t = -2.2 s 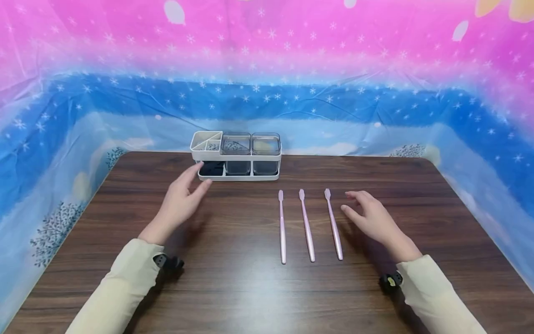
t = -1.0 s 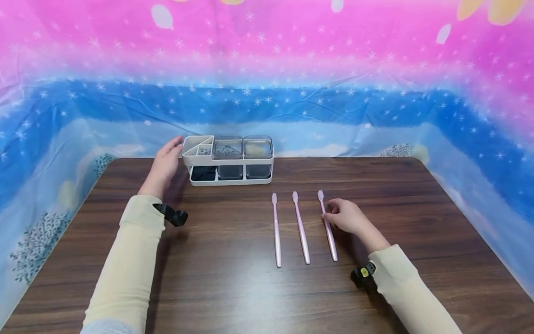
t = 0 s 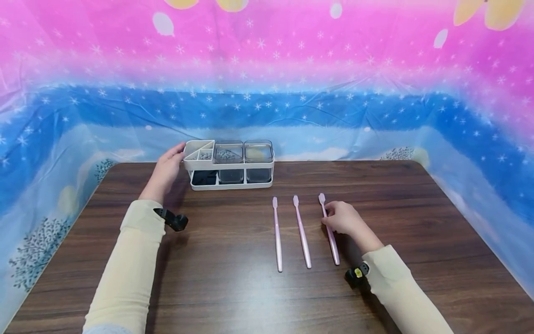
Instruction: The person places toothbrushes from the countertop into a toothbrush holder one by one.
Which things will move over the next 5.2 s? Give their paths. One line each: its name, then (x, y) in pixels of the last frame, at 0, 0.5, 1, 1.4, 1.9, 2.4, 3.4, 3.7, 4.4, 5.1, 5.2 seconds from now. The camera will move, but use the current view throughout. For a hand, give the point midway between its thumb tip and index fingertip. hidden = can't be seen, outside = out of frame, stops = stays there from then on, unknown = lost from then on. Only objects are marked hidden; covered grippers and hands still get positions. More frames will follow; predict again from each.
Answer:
pink toothbrush: (330, 229) (317, 186) (265, 136) (231, 116) (218, 117) (212, 134) (211, 151) (211, 152) (204, 152) stops
right hand: (317, 210) (307, 172) (260, 126) (227, 106) (215, 107) (209, 123) (207, 142) (207, 142) (198, 142) stops

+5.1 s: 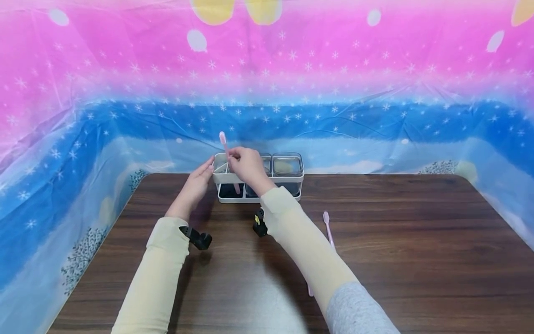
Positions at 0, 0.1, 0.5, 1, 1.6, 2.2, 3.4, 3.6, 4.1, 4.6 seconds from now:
pink toothbrush: (330, 238) (330, 238) (330, 238) (330, 238) (330, 238) (340, 254) (341, 255) (342, 255) (346, 240) (319, 170)
right hand: (225, 155) (225, 155) (231, 150) (292, 150) (333, 201) (325, 226) (322, 234) (322, 235) (327, 213) (308, 143)

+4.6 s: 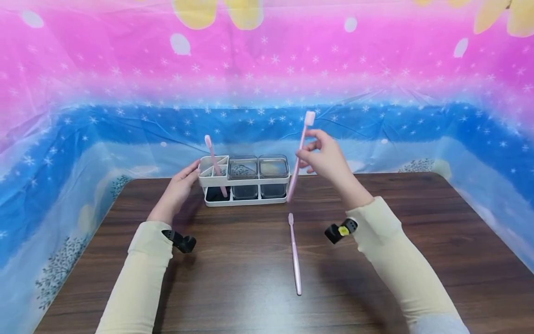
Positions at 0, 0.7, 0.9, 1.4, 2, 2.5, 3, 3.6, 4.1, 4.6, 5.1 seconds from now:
pink toothbrush: (299, 158) (257, 127) (248, 127) (239, 134) (227, 147) (224, 158) (225, 164) stops
right hand: (293, 143) (252, 116) (244, 117) (237, 122) (225, 136) (221, 147) (222, 155) (222, 159) (222, 157) (254, 148) (284, 170)

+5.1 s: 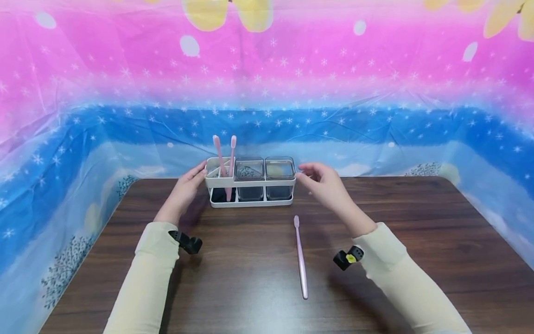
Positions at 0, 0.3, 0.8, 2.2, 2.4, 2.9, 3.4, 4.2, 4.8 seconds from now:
pink toothbrush: (300, 257) (300, 257) (303, 255) (307, 257) (307, 258) (297, 225) (266, 180) (234, 147) (226, 155)
right hand: (291, 172) (297, 196) (292, 225) (291, 235) (289, 235) (277, 201) (255, 163) (233, 134) (223, 141)

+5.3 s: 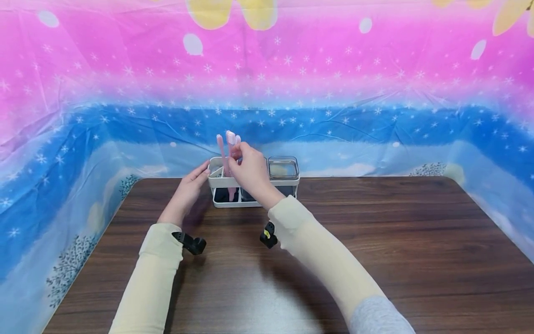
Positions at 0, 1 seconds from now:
right hand: (228, 155) (227, 167)

